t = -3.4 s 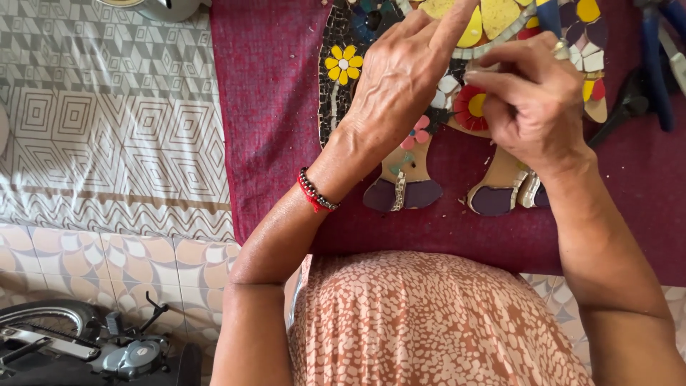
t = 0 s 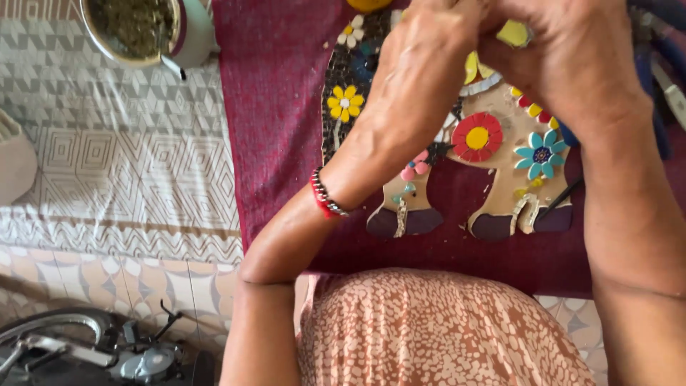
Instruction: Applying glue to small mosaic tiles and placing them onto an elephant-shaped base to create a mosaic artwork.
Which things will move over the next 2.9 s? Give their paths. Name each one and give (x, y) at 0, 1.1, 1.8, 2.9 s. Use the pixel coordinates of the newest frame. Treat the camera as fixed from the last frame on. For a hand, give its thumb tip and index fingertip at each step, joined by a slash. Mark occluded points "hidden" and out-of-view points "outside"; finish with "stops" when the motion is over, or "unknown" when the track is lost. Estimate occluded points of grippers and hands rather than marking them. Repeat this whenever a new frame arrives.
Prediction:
left hand: (455, 35)/(476, 23) (431, 66)/outside (404, 87)/(464, 11) (417, 31)/(458, 6)
right hand: (479, 40)/(471, 45) (454, 58)/(459, 52) (445, 65)/(466, 57) unknown

